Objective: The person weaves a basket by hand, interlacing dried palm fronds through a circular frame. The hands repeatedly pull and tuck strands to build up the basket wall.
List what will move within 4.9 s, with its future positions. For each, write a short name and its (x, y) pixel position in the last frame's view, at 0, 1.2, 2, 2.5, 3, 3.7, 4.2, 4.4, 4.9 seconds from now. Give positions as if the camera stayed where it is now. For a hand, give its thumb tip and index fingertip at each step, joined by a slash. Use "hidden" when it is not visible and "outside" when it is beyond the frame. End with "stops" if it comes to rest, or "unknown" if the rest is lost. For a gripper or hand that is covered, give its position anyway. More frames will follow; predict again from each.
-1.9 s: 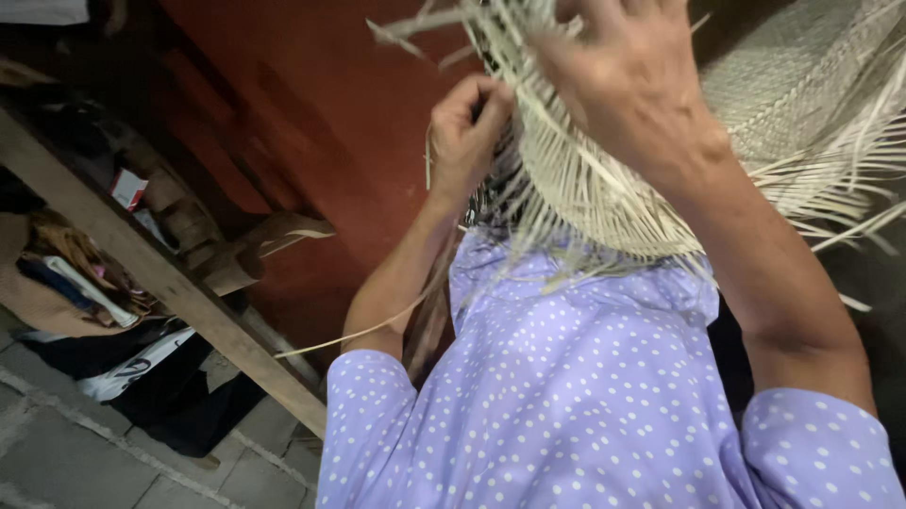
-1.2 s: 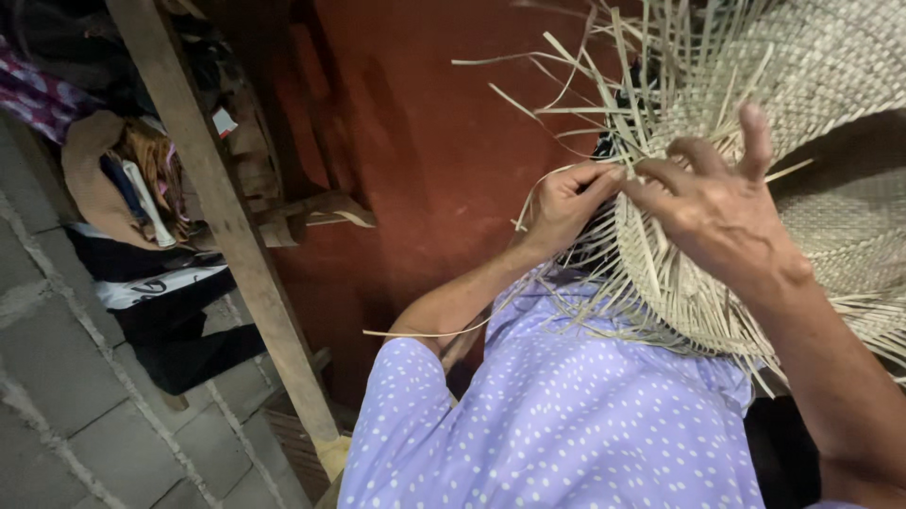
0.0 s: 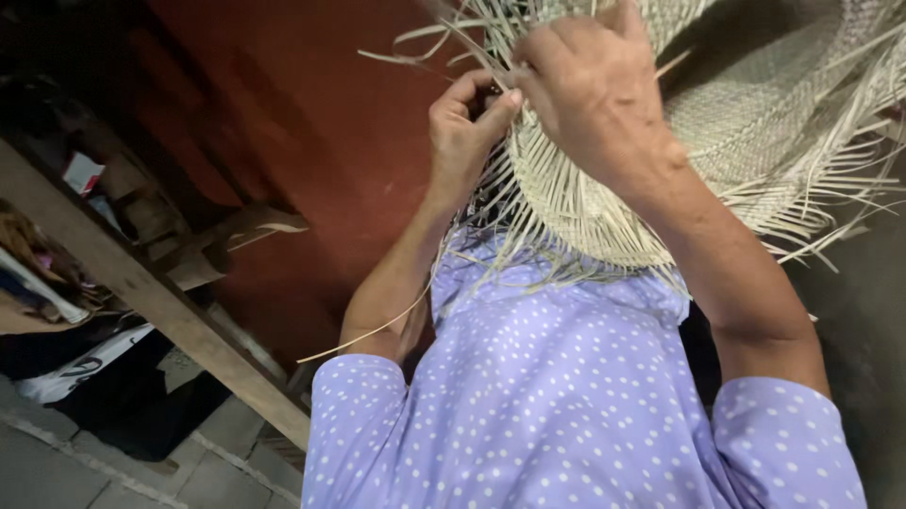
woven palm-frond basket: (708, 92) (703, 105) (714, 106) (697, 115) (703, 116) (698, 101) (683, 102) (692, 106) (704, 110)
left hand: (513, 100)/(512, 92) (525, 79)/(537, 93) (536, 66)/(513, 55) (536, 65)/(525, 78) (522, 65)/(508, 78) (477, 171)/(473, 163) (520, 141)/(519, 142) (519, 134)/(518, 136) (519, 125)/(524, 136)
right hand: (496, 75)/(519, 59) (551, 122)/(549, 128) (526, 86)/(535, 80) (462, 197)/(423, 182) (528, 24)/(516, 47) (544, 165)/(564, 162) (533, 161)/(556, 166) (543, 169)/(559, 165) (567, 78)/(565, 81)

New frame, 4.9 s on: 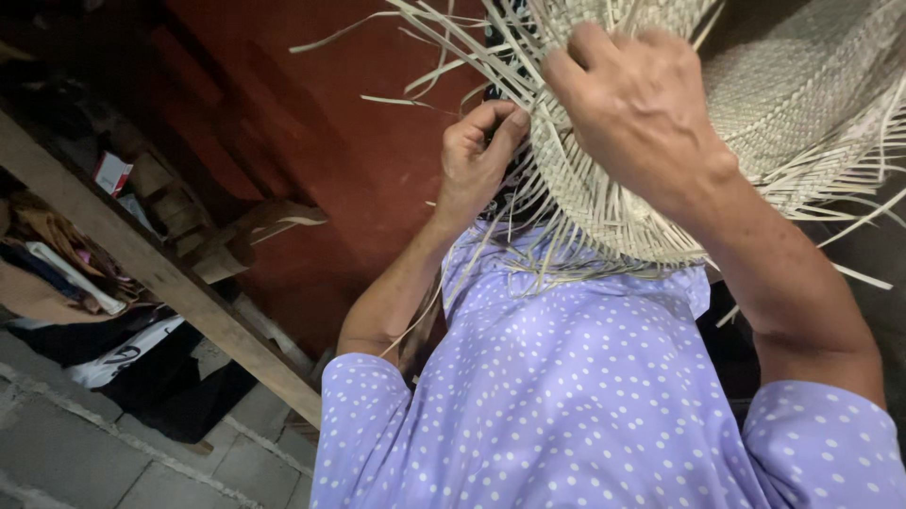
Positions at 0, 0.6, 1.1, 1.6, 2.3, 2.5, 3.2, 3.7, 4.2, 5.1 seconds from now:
woven palm-frond basket: (722, 92) (720, 99) (746, 96) (748, 99) (754, 91) (748, 91) (674, 85) (699, 90) (719, 96) (722, 131)
left hand: (522, 115)/(528, 126) (524, 115)/(535, 117) (528, 110)/(533, 111) (527, 95)/(536, 80) (545, 88)/(538, 64) (534, 68)/(539, 66) (469, 156)/(479, 165) (489, 131)/(478, 129) (501, 137)/(473, 134) (493, 114)/(502, 97)
right hand: (571, 63)/(568, 67) (546, 109)/(547, 98) (562, 99)/(541, 82) (574, 115)/(553, 91) (546, 83)/(547, 63) (554, 94)/(554, 77) (523, 197)/(513, 191) (529, 161)/(514, 162) (512, 141)/(516, 140) (562, 53)/(553, 62)

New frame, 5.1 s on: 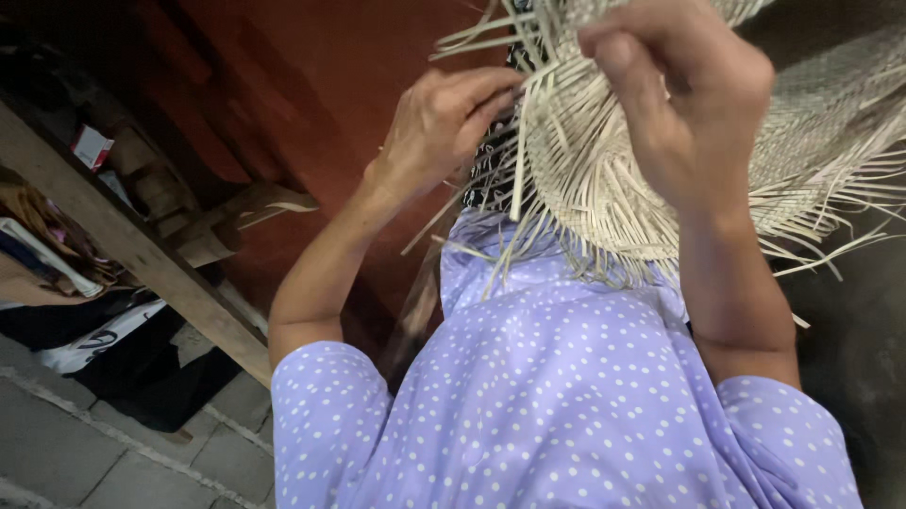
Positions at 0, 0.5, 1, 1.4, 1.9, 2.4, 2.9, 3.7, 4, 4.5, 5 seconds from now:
woven palm-frond basket: (757, 120) (697, 113) (686, 103) (696, 115) (731, 111) (713, 118) (729, 105) (745, 88) (737, 85) (736, 86) (738, 78)
left hand: (514, 97)/(524, 80) (503, 94)/(509, 86) (501, 168)/(508, 165) (507, 144)/(516, 146) (514, 141)/(517, 146) (511, 132)/(527, 119) (525, 116)/(526, 117) (538, 98)/(535, 85) (539, 82)/(539, 108) (544, 78)/(532, 64) (559, 65)/(544, 52)
right hand: (607, 29)/(593, 40) (513, 152)/(539, 146) (499, 179)/(501, 166) (533, 170)/(543, 171) (575, 71)/(557, 97) (546, 130)/(531, 137) (543, 103)/(551, 91) (547, 63)/(574, 67) (546, 114)/(554, 103) (556, 62)/(544, 39) (520, 224)/(494, 215)

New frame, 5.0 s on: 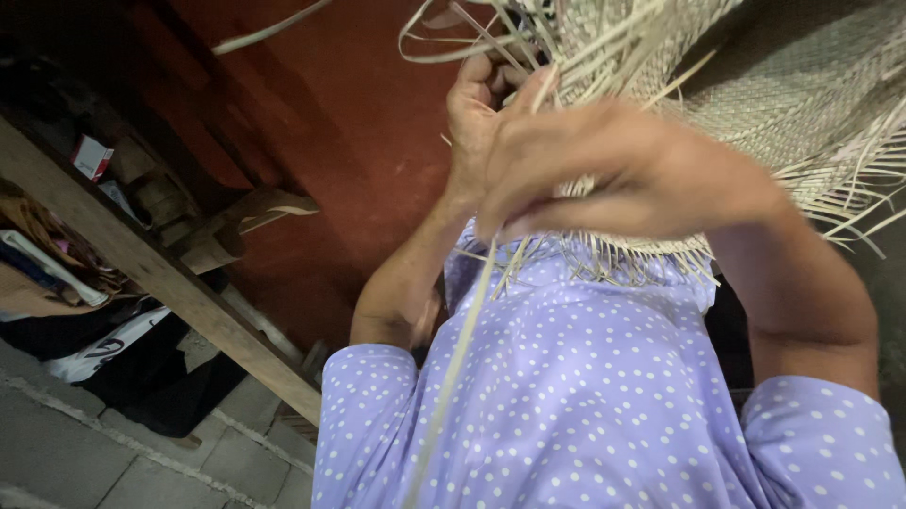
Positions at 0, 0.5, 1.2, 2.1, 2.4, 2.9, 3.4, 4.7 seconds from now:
woven palm-frond basket: (729, 85) (748, 55) (715, 85) (682, 62) (720, 42) (725, 87) (752, 57) (728, 54)
left hand: (550, 71)/(535, 58) (536, 61)/(544, 61) (464, 54)/(484, 49) (467, 101)/(475, 105) (484, 108)/(482, 114) (506, 110)/(509, 104) (511, 105)/(519, 101) (509, 112)/(503, 105)
right hand: (510, 240)/(483, 231) (530, 97)/(561, 97) (531, 106)/(538, 101) (510, 149)/(512, 135) (521, 150)/(523, 139) (513, 131)/(534, 114) (531, 91)/(531, 87) (547, 123)/(512, 88)

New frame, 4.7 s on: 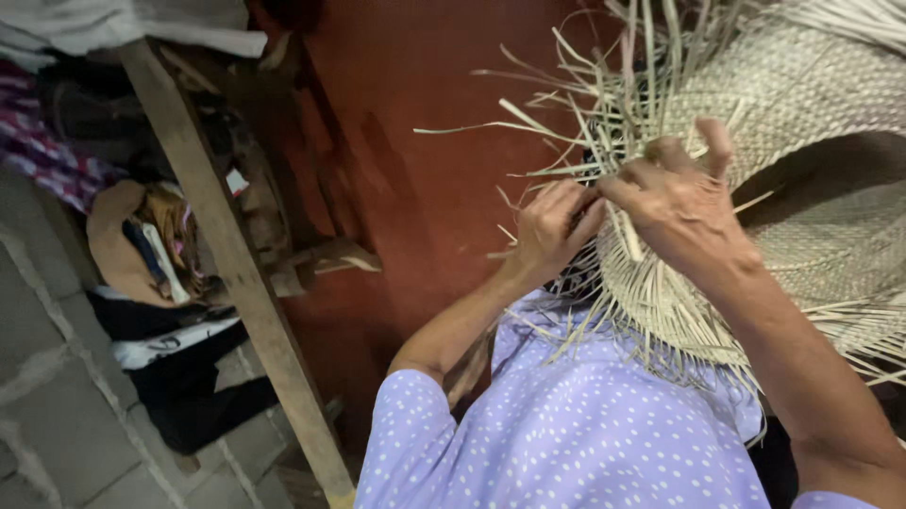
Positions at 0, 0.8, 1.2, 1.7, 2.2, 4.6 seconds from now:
woven palm-frond basket: (786, 191) (811, 203) (813, 212) (812, 210) (821, 217) (810, 216)
left hand: (603, 204)/(597, 199) (623, 183)/(624, 182) (633, 178)/(625, 176) (632, 167)/(616, 199) (649, 186)/(649, 188) (618, 179)/(615, 193)
right hand: (630, 219)/(609, 187) (636, 184)/(623, 189) (635, 177)/(659, 165) (636, 199)/(644, 207) (654, 226)/(656, 230) (651, 179)/(636, 172)

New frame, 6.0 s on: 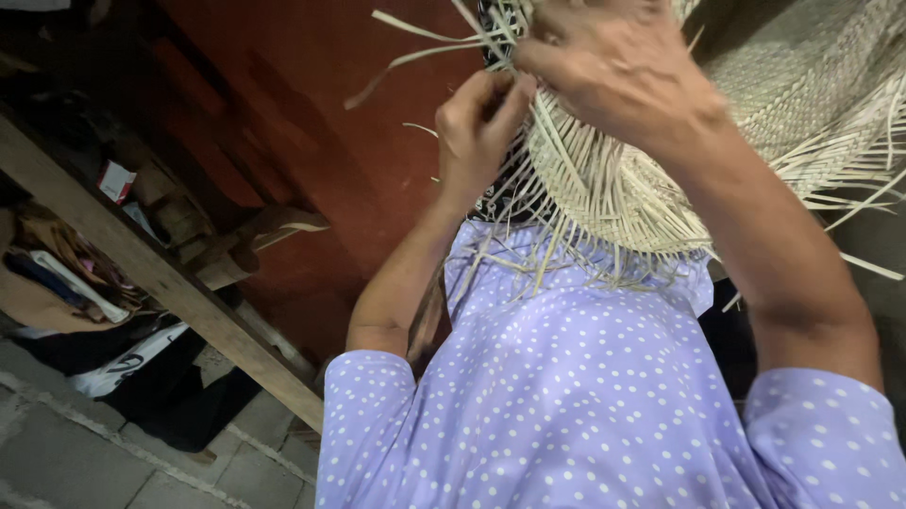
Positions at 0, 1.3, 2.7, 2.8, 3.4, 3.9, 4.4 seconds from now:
woven palm-frond basket: (729, 78) (769, 19) (736, 42) (734, 45) (737, 55) (747, 49) (738, 55)
left hand: (525, 90)/(524, 89) (538, 49)/(534, 38) (498, 43)/(507, 49) (508, 49)/(513, 62) (514, 63)/(521, 52) (521, 47)/(526, 57) (517, 59)/(521, 45)
right hand: (546, 84)/(536, 64) (543, 53)/(554, 38) (536, 20)/(549, 18) (533, 9)/outside (528, 58)/(526, 44) (521, 35)/outside (537, 42)/(530, 29)

